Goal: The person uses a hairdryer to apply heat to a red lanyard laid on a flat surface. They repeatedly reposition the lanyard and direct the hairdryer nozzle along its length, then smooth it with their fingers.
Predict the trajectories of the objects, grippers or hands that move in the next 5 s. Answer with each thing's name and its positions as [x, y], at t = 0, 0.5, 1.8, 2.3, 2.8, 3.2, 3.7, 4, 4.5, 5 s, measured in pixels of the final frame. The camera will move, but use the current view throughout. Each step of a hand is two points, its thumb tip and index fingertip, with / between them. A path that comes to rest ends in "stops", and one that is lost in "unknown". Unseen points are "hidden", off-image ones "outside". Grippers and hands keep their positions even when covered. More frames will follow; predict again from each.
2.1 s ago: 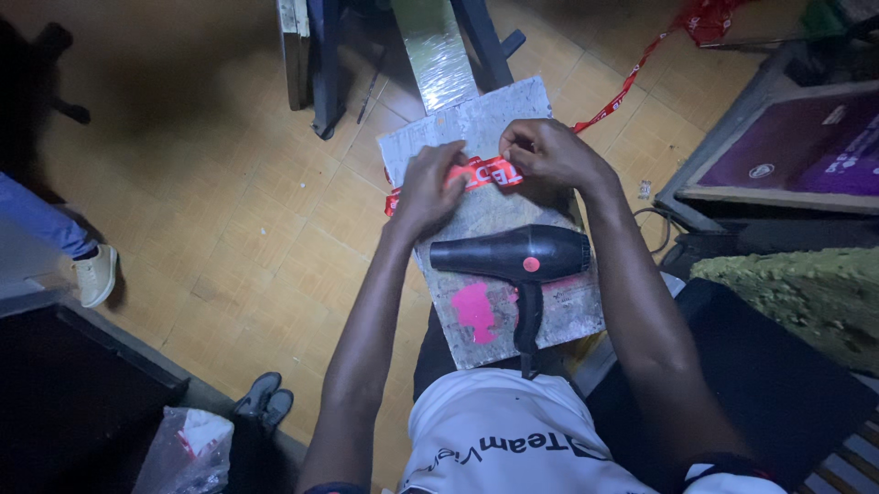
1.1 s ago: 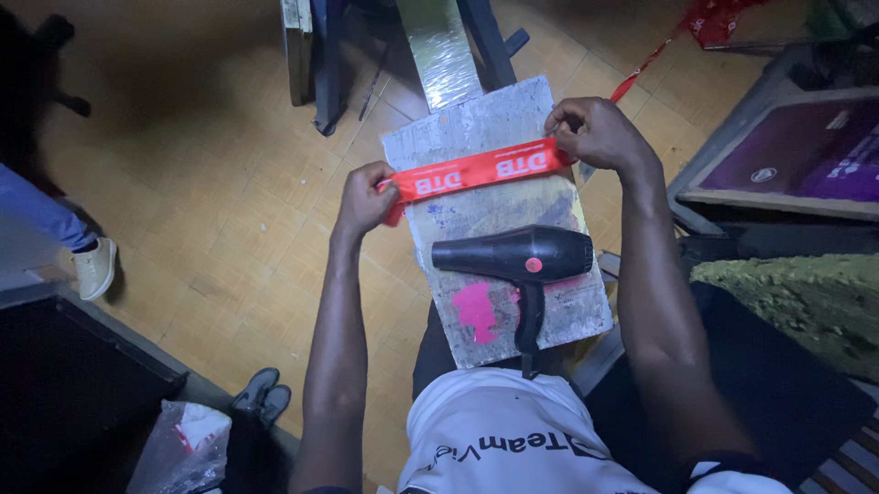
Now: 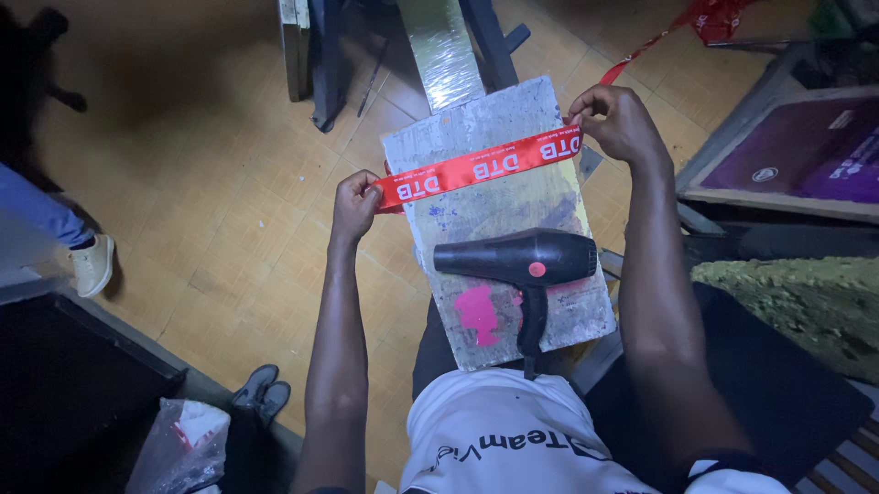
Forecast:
red printed lanyard: [478, 167] [478, 167] [479, 161] [480, 155] [524, 137] [518, 148] [525, 143] [526, 143] [438, 176] [438, 176]
black hairdryer: [530, 263] [530, 263] [528, 261] [522, 246] [501, 192] [458, 187] [463, 193] [471, 192] [486, 187] [480, 177]
left hand: [376, 189]/[379, 194] [382, 197]/[387, 198] [397, 186]/[401, 174] [398, 182]/[401, 167] [393, 181]/[404, 171] [396, 182]/[407, 171] [399, 187]/[409, 174] [400, 186]/[407, 172] stops
right hand: [572, 115]/[571, 115] [565, 112]/[571, 110] [529, 292]/[550, 293] [516, 282]/[523, 285] [458, 229]/[486, 202] [460, 234]/[473, 209] [473, 236]/[479, 220] [473, 230]/[483, 213] [492, 222]/[504, 220] [486, 219]/[499, 214]

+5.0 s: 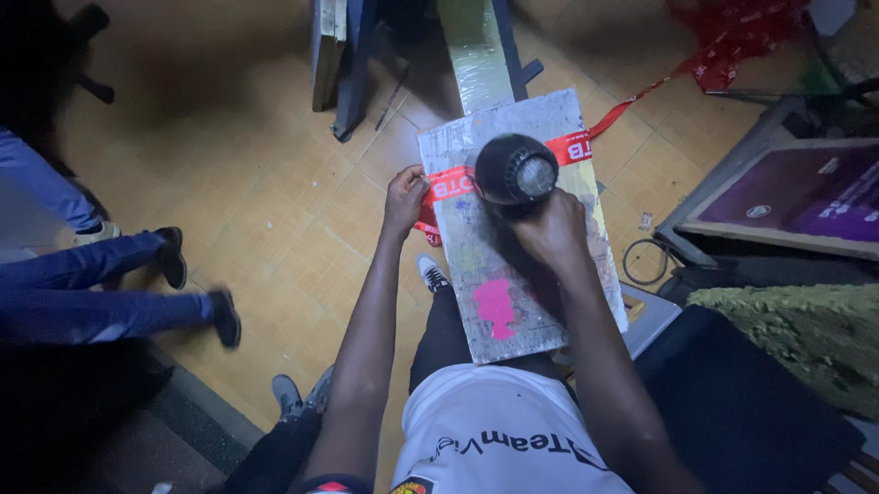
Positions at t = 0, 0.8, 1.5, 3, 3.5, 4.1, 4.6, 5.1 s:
red printed lanyard: [464, 180] [530, 158] [521, 161] [489, 170] [503, 165] [485, 171] [503, 165] [501, 167]
black hairdryer: [515, 173] [489, 188] [478, 189] [582, 168] [608, 173] [563, 165] [597, 175] [613, 168]
left hand: [431, 180]/[434, 171] [425, 179]/[434, 174] [416, 167]/[428, 180] [444, 176]/[433, 174] [444, 177]/[433, 173] [434, 172]/[431, 172] stops
right hand: [517, 213]/[526, 211] [501, 220]/[503, 222] [482, 225]/[490, 219] [557, 209]/[584, 192] [590, 210]/[612, 198] [552, 200]/[568, 190] [578, 210]/[596, 207] [592, 205]/[609, 196]

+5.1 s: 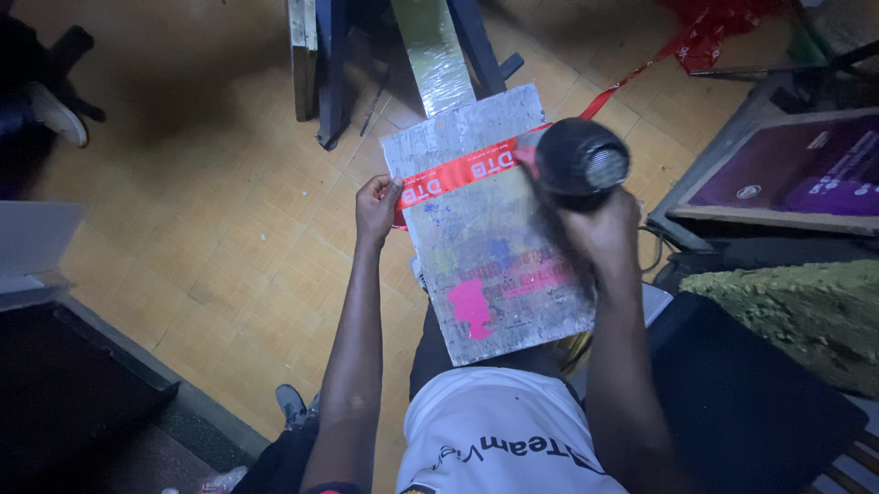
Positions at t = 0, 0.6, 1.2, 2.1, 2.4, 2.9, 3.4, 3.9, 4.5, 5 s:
red printed lanyard: [474, 166] [466, 170] [484, 162] [470, 169] [498, 154] [478, 165] [477, 165] [475, 166] [461, 170] [445, 181]
black hairdryer: [577, 162] [540, 171] [421, 196] [544, 169] [463, 191] [507, 223] [526, 241] [505, 236] stops
left hand: [403, 178]/[404, 180] [393, 175]/[399, 178] [387, 177]/[399, 184] [401, 178]/[404, 178] [401, 178]/[404, 178] [400, 177]/[403, 176] [400, 184]/[396, 185] [398, 191]/[396, 187] [380, 187]/[380, 187] [356, 196]/[354, 193]
right hand: [558, 201]/[576, 190] [530, 209]/[550, 202] [457, 230]/[459, 226] [528, 209]/[547, 200] [468, 232]/[483, 221] [481, 246]/[492, 235] [500, 262]/[518, 272] [514, 215]/[515, 225] [532, 136]/[533, 137] [516, 147]/[525, 150]

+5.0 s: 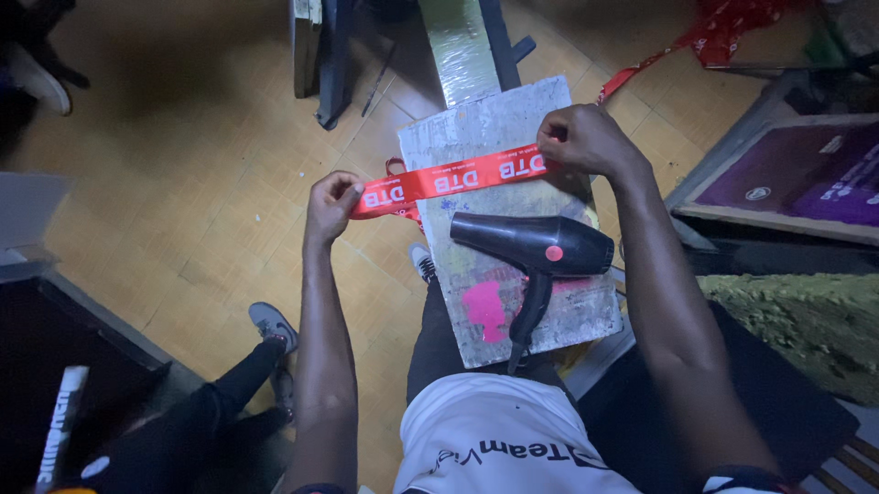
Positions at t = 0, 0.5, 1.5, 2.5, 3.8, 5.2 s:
red printed lanyard: [460, 176] [479, 167] [485, 173] [492, 166] [479, 168] [480, 161]
left hand: [364, 186]/[362, 183] [452, 178]/[419, 160] [417, 186]/[409, 174] [412, 178]/[414, 177] [396, 182]/[398, 176] [404, 182]/[402, 182]
right hand: [537, 144]/[547, 147] [530, 145]/[536, 145] [558, 143]/[553, 139] [573, 111]/[577, 112] [563, 142]/[562, 129] [514, 282]/[531, 273]

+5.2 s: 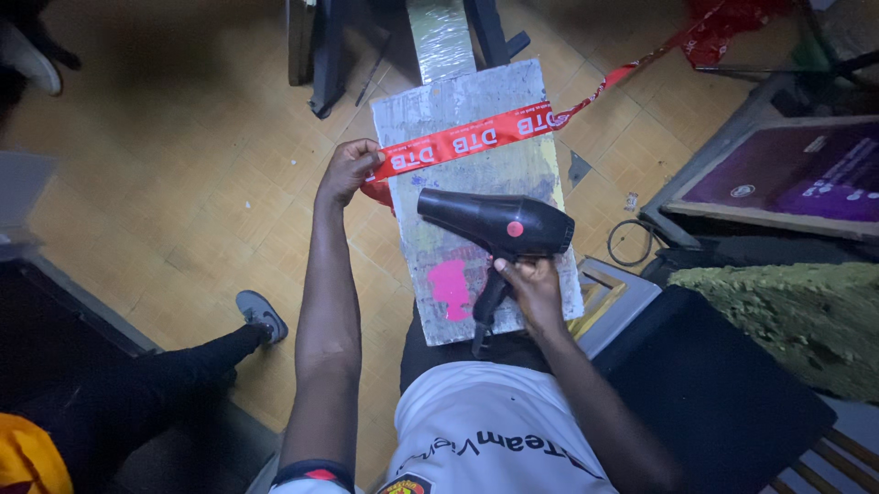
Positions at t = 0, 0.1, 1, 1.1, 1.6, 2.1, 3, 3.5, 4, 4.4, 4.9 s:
red printed lanyard: [464, 140] [467, 138] [415, 142] [386, 162] [393, 161] [395, 159] [410, 152] [480, 135] [475, 134] [414, 154] [451, 143]
black hairdryer: [508, 226] [511, 222] [462, 148] [460, 137] [411, 142] [418, 140] [428, 126] [391, 135] [385, 149] [433, 143] [496, 116]
right hand: [492, 258]/[510, 251] [492, 258]/[500, 260] [461, 193]/[466, 195] [452, 185]/[470, 177] [432, 194]/[449, 186] [446, 189]/[463, 187] [458, 181]/[471, 177] [428, 183]/[438, 171] [431, 195]/[439, 196] [455, 190]/[475, 189] [513, 172]/[527, 170]

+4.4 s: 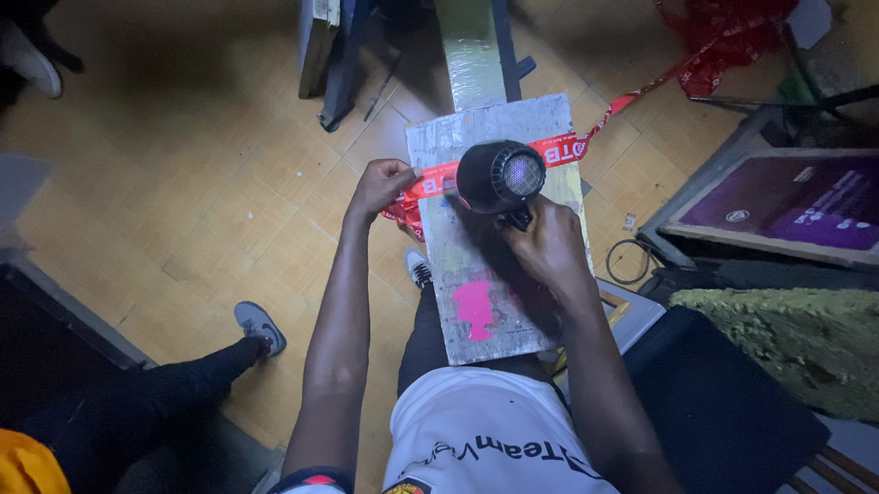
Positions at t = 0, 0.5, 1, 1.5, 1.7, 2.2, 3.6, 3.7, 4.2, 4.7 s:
red printed lanyard: [448, 177] [483, 168] [481, 167] [469, 172] [488, 166] stops
black hairdryer: [499, 178] [555, 156] [551, 149] [530, 161] [561, 165] [606, 160] [584, 150] [565, 156] [562, 148] [575, 165]
right hand: [501, 218]/[518, 217] [557, 202]/[569, 200] [552, 191]/[564, 191] [532, 204]/[549, 197] [560, 208]/[576, 209] [592, 204]/[606, 202] [578, 196]/[592, 193] [563, 200]/[577, 199] [559, 196]/[573, 193] [569, 206]/[585, 208]

